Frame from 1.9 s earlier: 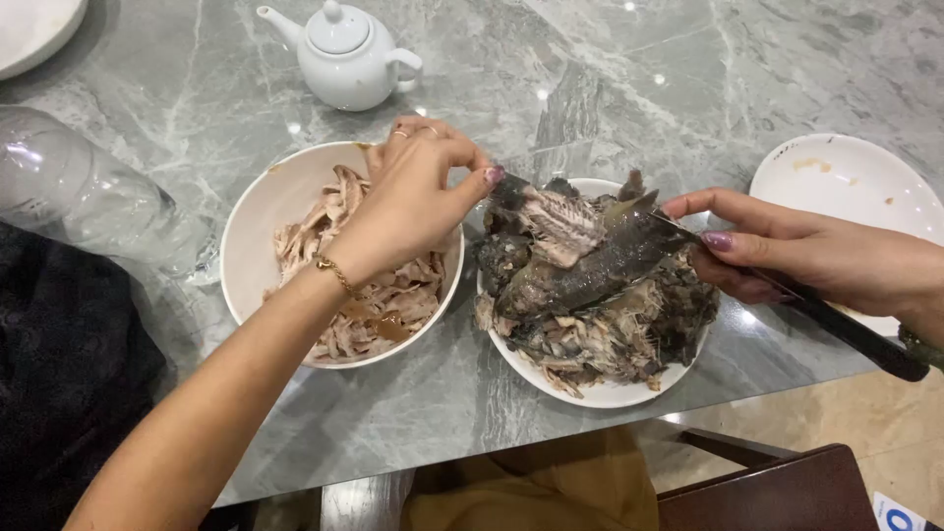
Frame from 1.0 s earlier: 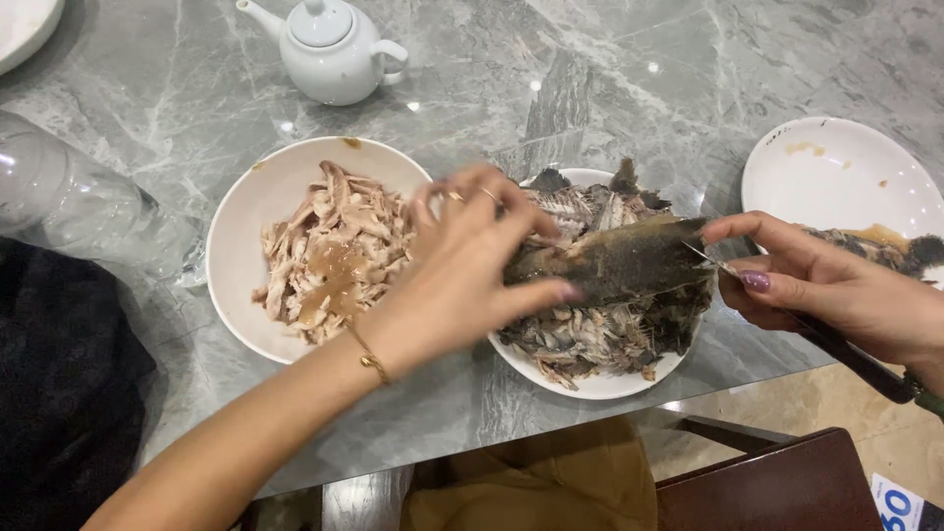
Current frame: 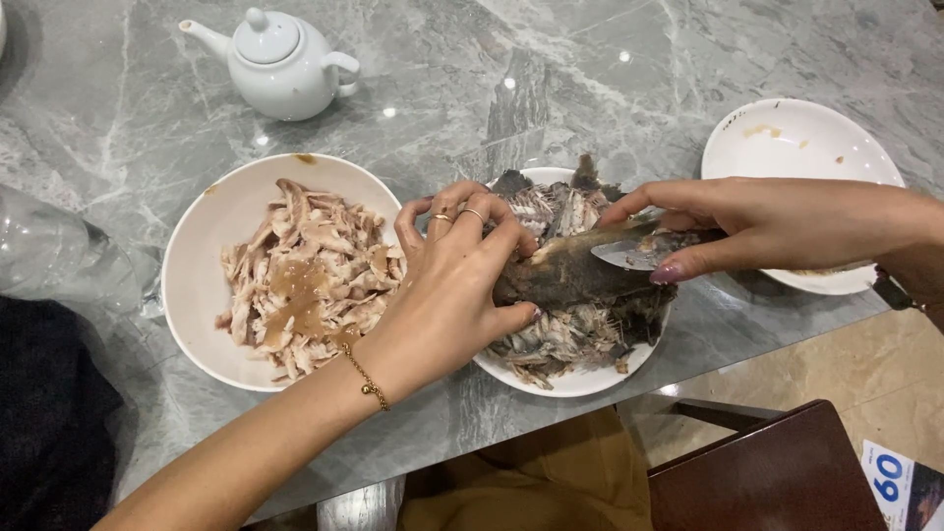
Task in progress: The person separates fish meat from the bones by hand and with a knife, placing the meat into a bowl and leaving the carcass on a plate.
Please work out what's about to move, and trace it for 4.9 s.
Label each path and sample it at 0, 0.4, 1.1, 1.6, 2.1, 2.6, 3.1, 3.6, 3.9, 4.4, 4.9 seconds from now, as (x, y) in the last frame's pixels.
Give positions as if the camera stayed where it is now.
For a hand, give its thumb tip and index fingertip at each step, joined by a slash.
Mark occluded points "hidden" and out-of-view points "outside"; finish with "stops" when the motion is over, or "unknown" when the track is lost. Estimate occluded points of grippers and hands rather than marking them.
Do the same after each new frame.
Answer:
black-handled knife: (656, 249) (655, 247) (651, 244) (649, 238) (661, 206) (536, 237) (408, 263) (674, 223) (646, 239) (668, 240) (665, 233)
dark cooked fish without tail: (568, 270) (569, 269) (569, 266) (571, 267) (579, 265) (533, 283) (533, 283) (533, 283) (564, 266) (583, 262) (587, 260)
left hand: (530, 321)/(523, 255) (529, 318)/(519, 255) (529, 318)/(524, 255) (532, 317)/(525, 253) (532, 321)/(525, 255) (460, 305)/(443, 239) (279, 296)/(265, 253) (467, 306)/(450, 259) (551, 286)/(541, 225) (549, 299)/(544, 237) (540, 307)/(533, 250)
right hand: (648, 277)/(614, 224) (653, 274)/(614, 223) (639, 271)/(609, 224) (641, 268)/(610, 225) (679, 236)/(654, 198) (540, 270)/(507, 225) (404, 295)/(344, 206) (681, 244)/(624, 183) (653, 265)/(609, 214) (673, 264)/(628, 211) (663, 260)/(622, 217)

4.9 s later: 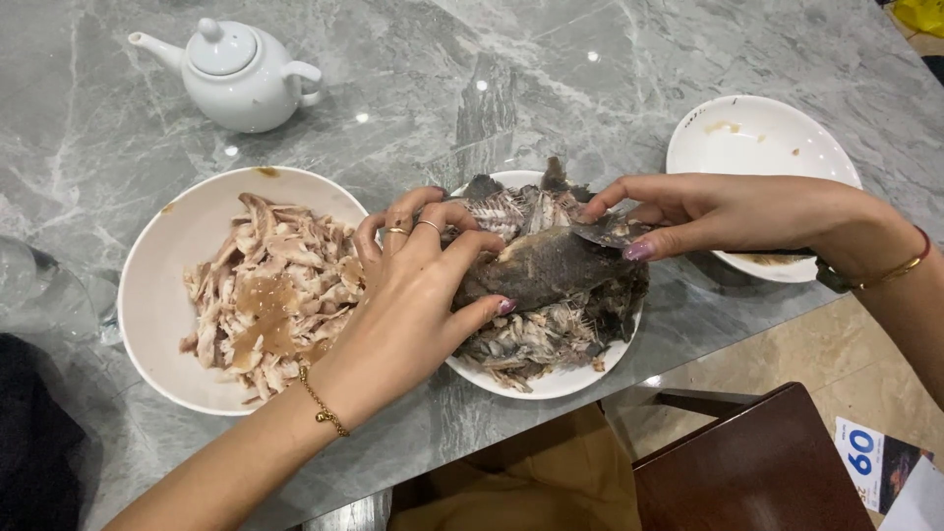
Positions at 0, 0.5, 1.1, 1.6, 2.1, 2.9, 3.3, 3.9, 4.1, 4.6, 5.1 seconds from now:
black-handled knife: (625, 232) (636, 216) (363, 298) (335, 301) (453, 280) (589, 326) (577, 318) (579, 309) (587, 319) (609, 318) (611, 280)
dark cooked fish without tail: (543, 265) (533, 264) (496, 297) (496, 297) (509, 284) (530, 265) (525, 273) (518, 270) (524, 265) (540, 264) (514, 252)
left hand: (504, 312)/(494, 255) (499, 310)/(489, 252) (208, 274)/(199, 249) (233, 300)/(227, 292) (290, 301)/(281, 280) (499, 319)/(496, 259) (461, 323)/(464, 267) (456, 307)/(464, 249) (466, 305)/(482, 241) (491, 311)/(497, 229) (484, 284)/(475, 225)
right hand: (624, 259)/(584, 217) (649, 241)/(625, 208) (372, 333)/(306, 280) (341, 334)/(286, 302) (444, 308)/(379, 226) (562, 356)/(541, 250) (578, 349)/(545, 250) (574, 339)/(550, 240) (582, 350)/(558, 250) (607, 353)/(589, 252) (604, 317)/(581, 202)

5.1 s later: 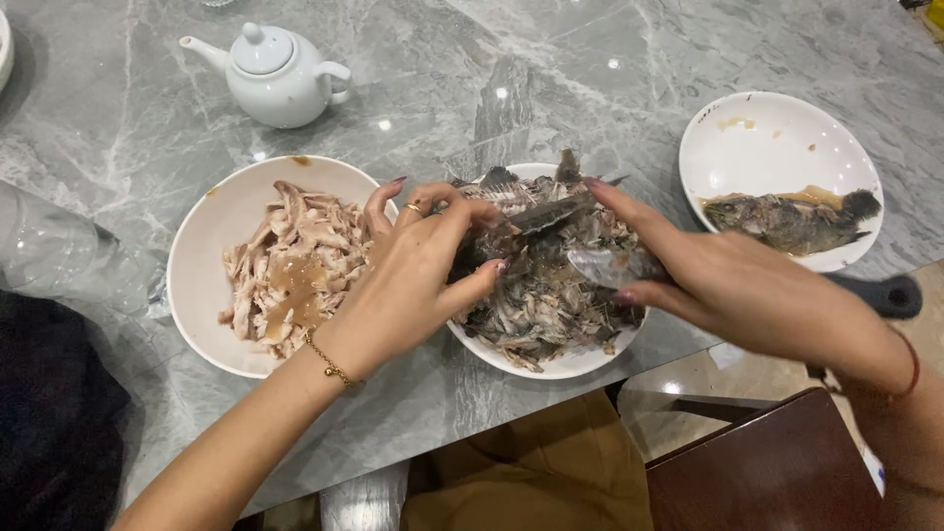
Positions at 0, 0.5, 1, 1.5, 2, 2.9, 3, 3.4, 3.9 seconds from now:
black-handled knife: (622, 267) (630, 242) (645, 295) (605, 279) (628, 284) (653, 343) (650, 343) (641, 352) (622, 355)
dark cooked fish without tail: (524, 227) (523, 204) (536, 211) (538, 212) (541, 206) (533, 204) stops
left hand: (498, 266)/(491, 211) (481, 229)/(459, 205) (478, 238)/(457, 214) (501, 250)/(496, 203) (523, 283)/(518, 255) (503, 265)/(501, 258) (518, 269)/(517, 250) (519, 280)/(498, 253) (500, 260)/(496, 252)
right hand: (615, 302)/(593, 191) (626, 279)/(610, 165) (647, 325)/(631, 218) (619, 307)/(598, 255) (626, 318)/(598, 238) (648, 375)/(631, 296) (645, 373)/(623, 293) (632, 382)/(612, 302) (620, 382)/(590, 301)

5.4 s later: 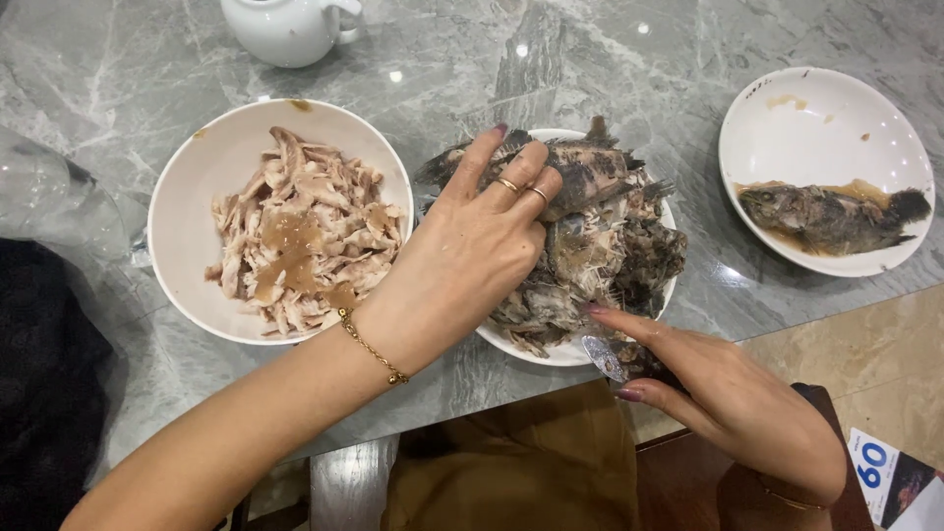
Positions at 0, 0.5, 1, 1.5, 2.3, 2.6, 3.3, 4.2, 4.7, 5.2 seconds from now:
black-handled knife: (622, 358) (631, 363) (637, 363) (636, 360) (644, 365) (634, 370) (637, 361) (571, 379) (587, 372) (680, 313)
left hand: (501, 239)/(498, 243) (536, 247)/(522, 237) (424, 244)/(420, 231) (328, 255)/(314, 223) (474, 362)/(452, 343) (478, 356)/(456, 326) (481, 356)/(470, 342) (527, 375)/(531, 380) (512, 366)/(527, 369) (536, 310)/(549, 265)
right hand: (624, 389)/(600, 306) (633, 392)/(598, 311) (639, 395)/(605, 314) (637, 391)/(610, 311) (639, 399)/(617, 320) (636, 400)/(613, 324) (635, 389)/(617, 289) (569, 411)/(559, 302) (598, 407)/(597, 303) (699, 341)/(699, 282)

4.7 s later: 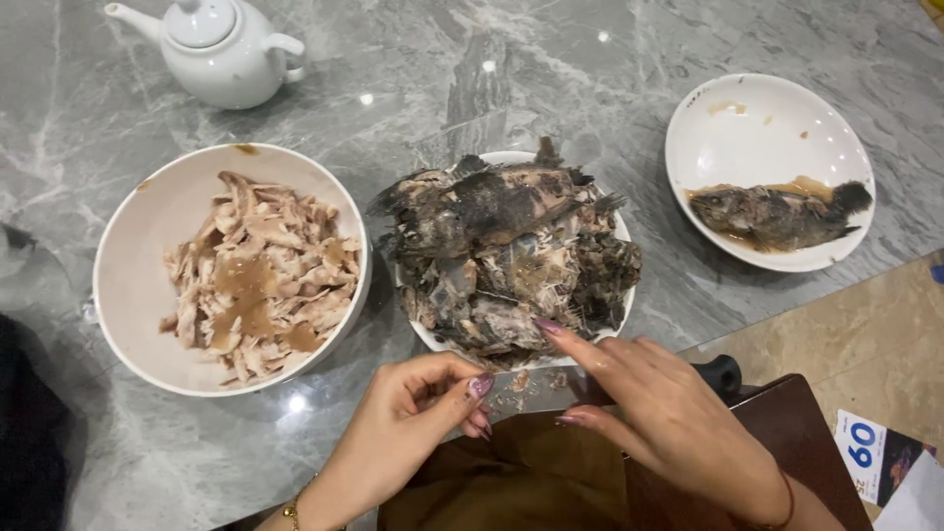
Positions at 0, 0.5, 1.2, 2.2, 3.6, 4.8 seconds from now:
black-handled knife: (553, 389) (640, 320) (592, 322) (603, 310) (593, 289) (622, 300)
left hand: (480, 389)/(496, 390) (497, 332)/(504, 288) (486, 335)/(492, 295) (512, 343)/(504, 291) (511, 338)/(495, 279) (489, 281)/(505, 256)
right hand: (567, 422)/(556, 320) (660, 347)/(655, 289) (618, 355)/(613, 305) (645, 351)/(642, 297) (636, 331)/(630, 279) (663, 340)/(655, 285)

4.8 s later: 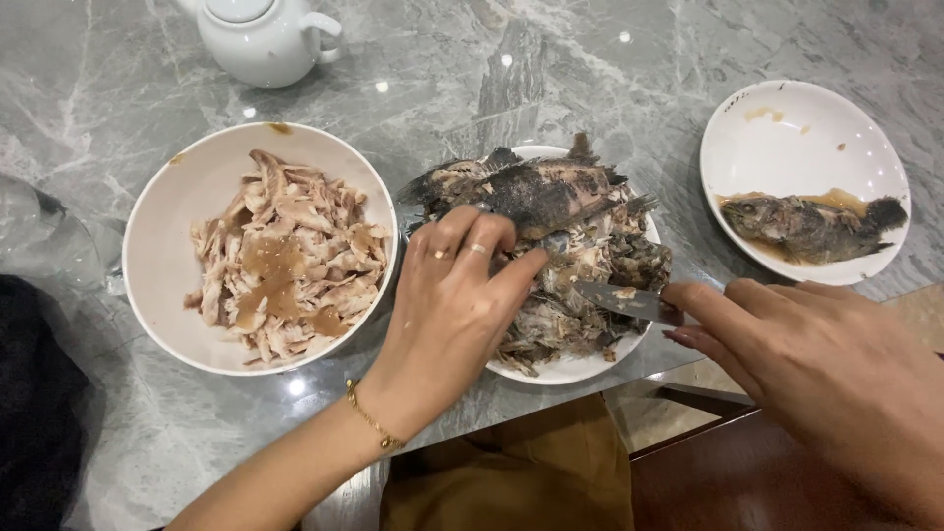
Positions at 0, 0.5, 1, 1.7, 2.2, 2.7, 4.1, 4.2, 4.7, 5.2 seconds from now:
black-handled knife: (649, 307) (638, 336) (636, 335) (632, 348) (630, 349) (640, 350) (628, 313) (630, 313) (636, 308) (637, 297)
left hand: (519, 279)/(537, 255) (509, 253)/(526, 245) (533, 255)/(528, 252) (499, 242)/(512, 240) (503, 247)/(506, 246) (416, 268)/(399, 251) (523, 317)/(537, 279) (521, 318)/(537, 285) (548, 331)/(552, 292) (549, 334)/(553, 288)
right hand: (690, 350)/(684, 294) (672, 375)/(669, 325) (674, 376)/(671, 325) (663, 385)/(659, 334) (659, 387)/(654, 334) (667, 381)/(662, 331) (677, 354)/(674, 312) (684, 356)/(679, 313) (680, 347)/(681, 310) (692, 334)/(695, 302)

